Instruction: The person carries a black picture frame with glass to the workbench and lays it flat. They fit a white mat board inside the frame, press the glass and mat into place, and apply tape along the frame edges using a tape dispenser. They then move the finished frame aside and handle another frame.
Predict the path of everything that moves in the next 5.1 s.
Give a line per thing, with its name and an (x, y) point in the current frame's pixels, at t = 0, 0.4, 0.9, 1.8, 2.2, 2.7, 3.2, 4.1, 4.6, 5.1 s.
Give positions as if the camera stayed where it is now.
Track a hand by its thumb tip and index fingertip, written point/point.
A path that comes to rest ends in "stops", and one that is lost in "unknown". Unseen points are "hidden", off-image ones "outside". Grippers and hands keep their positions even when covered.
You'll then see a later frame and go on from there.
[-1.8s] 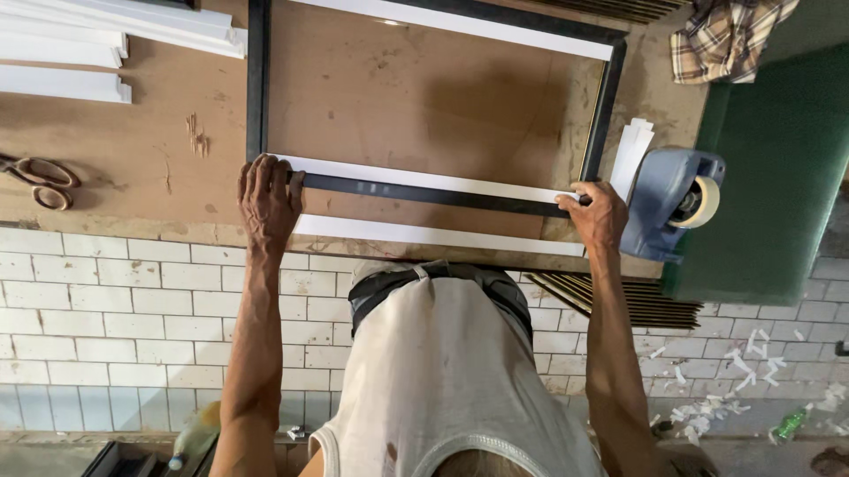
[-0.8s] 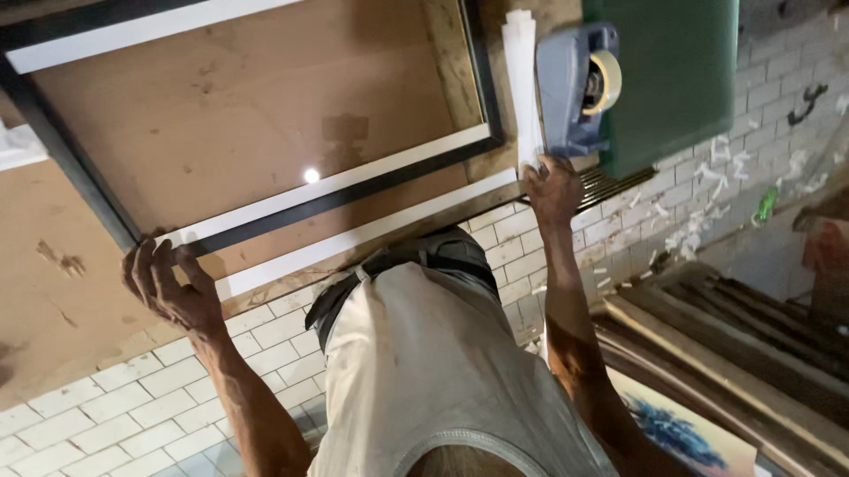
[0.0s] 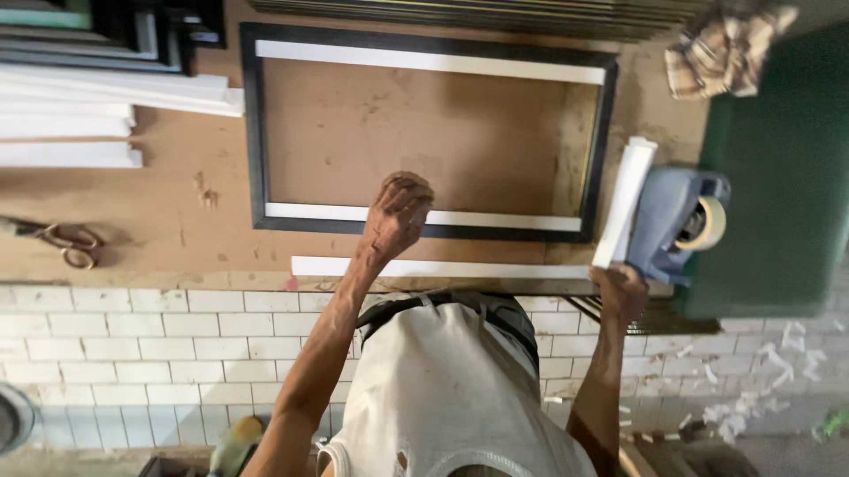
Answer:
short white mat strip: (624, 203) (633, 212) (567, 167) (562, 191) (571, 157) (580, 154) stops
left hand: (425, 206)/(429, 199) (422, 199)/(428, 186) (494, 176)/(495, 156) (507, 77)/(506, 74) (566, 140)/(570, 97) (569, 144)/(575, 107) (557, 139)/(563, 103) (562, 133)/(562, 98) (560, 133)/(560, 98) (560, 136)/(570, 97)
right hand: (594, 269)/(608, 266) (610, 278)/(619, 278) (568, 251)/(573, 244) (552, 264)/(557, 250) (553, 229)/(556, 218) (553, 242)/(556, 231) (679, 306)/(680, 297) (652, 284)/(647, 276) (630, 294)/(626, 290) (625, 302)/(627, 296)

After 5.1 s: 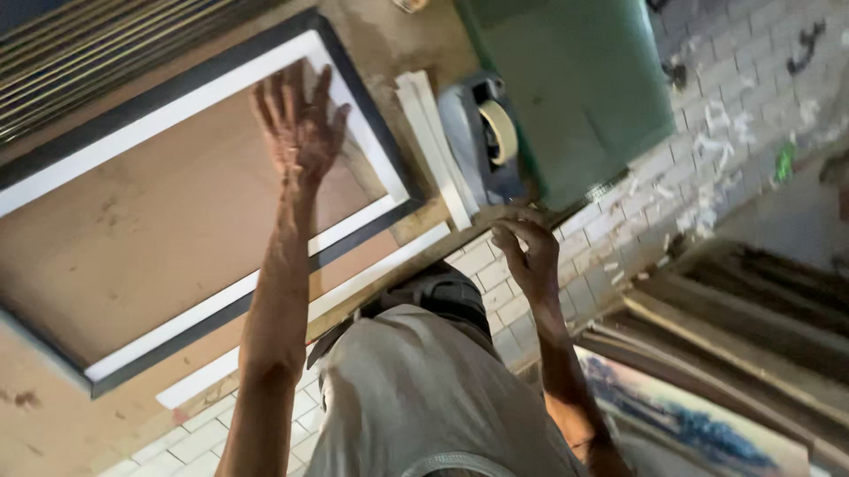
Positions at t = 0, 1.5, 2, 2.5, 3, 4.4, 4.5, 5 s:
left hand: (350, 104)/(327, 62) (380, 105)/(355, 59) stops
right hand: (498, 229)/(499, 221) (370, 40)/(358, 26) (379, 41)/(371, 27) (347, 34)/(342, 27) (348, 34)/(340, 24) (344, 35)/(337, 24) (344, 36)/(337, 23) (350, 41)/(338, 26)

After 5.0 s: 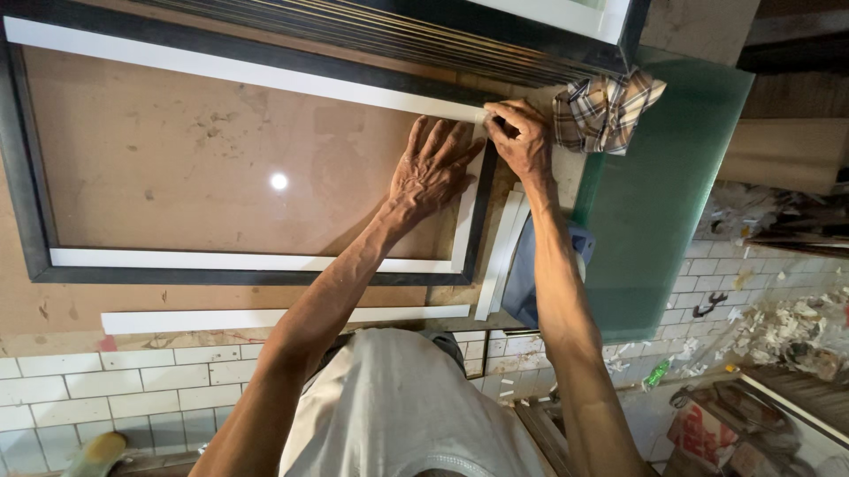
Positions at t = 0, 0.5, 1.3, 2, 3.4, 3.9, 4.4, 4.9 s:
right hand: (487, 118)/(488, 103) (488, 118)/(492, 109) (487, 115)/(488, 107) (487, 116)/(490, 106) (499, 137)/(488, 112) (490, 144)/(473, 109) (483, 148)/(481, 104) (483, 159)/(486, 124)

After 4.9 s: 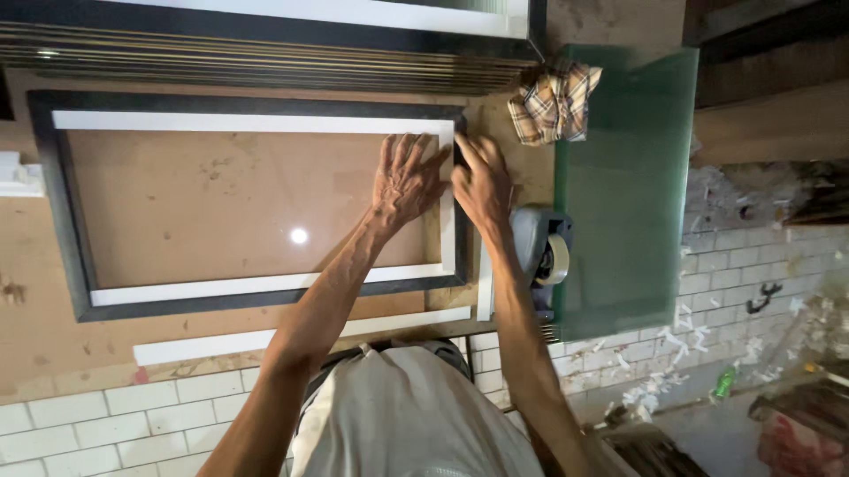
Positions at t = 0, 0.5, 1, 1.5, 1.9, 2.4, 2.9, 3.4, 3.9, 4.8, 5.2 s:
left hand: (451, 182)/(450, 138) (454, 180)/(461, 107) (452, 234)/(461, 189) (401, 263)/(414, 242) (411, 257)/(423, 238) (433, 244)/(446, 232) (444, 316)/(456, 299) (439, 296)/(442, 291) (426, 249)/(437, 236) (424, 260)/(445, 249) (426, 259)/(448, 253)
right hand: (460, 169)/(456, 137) (481, 356)/(486, 342) (548, 286)/(542, 272) (533, 289)/(536, 276) (523, 292)/(526, 288) (503, 314)/(507, 315) (452, 320)/(455, 309) (452, 308)/(470, 287) (458, 291)/(456, 285) (446, 283)/(445, 278) (447, 277)/(446, 275)

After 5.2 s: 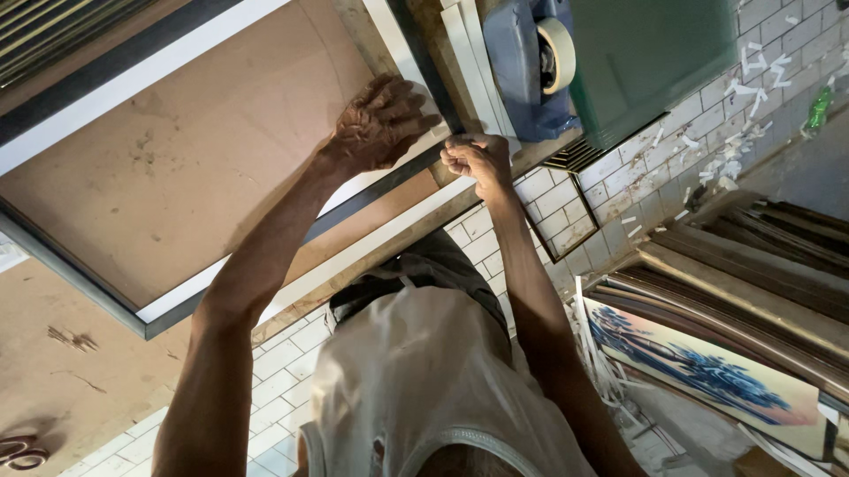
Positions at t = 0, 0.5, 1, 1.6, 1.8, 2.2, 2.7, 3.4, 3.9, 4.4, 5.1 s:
left hand: (419, 137)/(439, 118) (414, 149)/(436, 132) (419, 141)/(444, 115) (420, 151)/(445, 129) (421, 152)/(447, 125) (421, 145)/(445, 119) (417, 151)/(445, 126) (433, 168)/(456, 131) (417, 164)/(441, 127) (417, 150)/(431, 114) (436, 265)/(441, 256)
right hand: (451, 144)/(449, 143) (450, 145)/(449, 143) (445, 141)/(442, 139) (445, 138)/(446, 143) (448, 139)/(446, 141) (511, 199)/(508, 189) (498, 216)/(491, 212) (496, 215)/(490, 210) (498, 230)/(491, 224) (495, 257)/(487, 252) (570, 101)/(560, 86)

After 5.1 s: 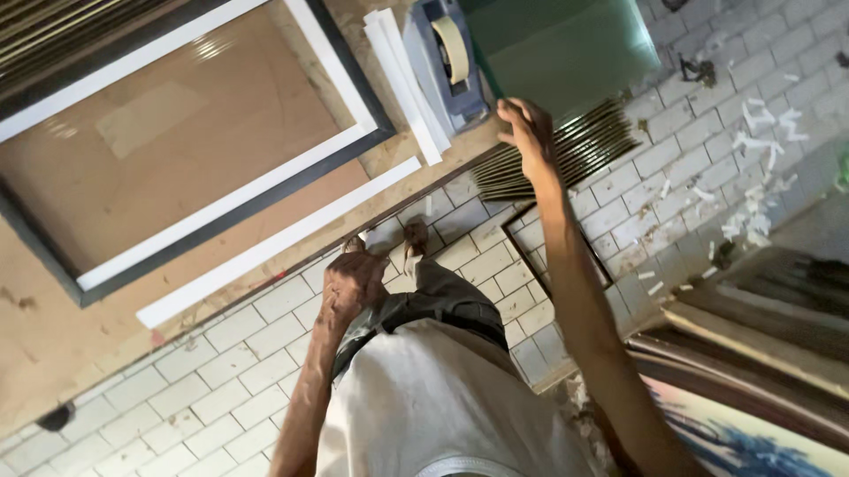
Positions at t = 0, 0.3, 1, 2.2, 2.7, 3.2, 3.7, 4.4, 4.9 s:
short white mat strip: hidden hidden hidden hidden hidden (408, 86) (413, 91) (285, 135) (44, 197)
left hand: (381, 266)/(385, 257) (361, 264)/(363, 251) (339, 235)/(339, 223) (459, 125)/(481, 104) (451, 130)/(475, 100) (365, 179)/(370, 148) (351, 241)/(357, 219) (334, 147)/(298, 126) (96, 205)/(64, 194)
right hand: (509, 112)/(504, 103) (476, 97)/(473, 97) (488, 129)/(488, 122) (472, 102)/(478, 98) (449, 132)/(457, 148) (437, 180)/(446, 145) (443, 165)/(481, 116) (359, 215)/(379, 156) (293, 156)/(286, 143)

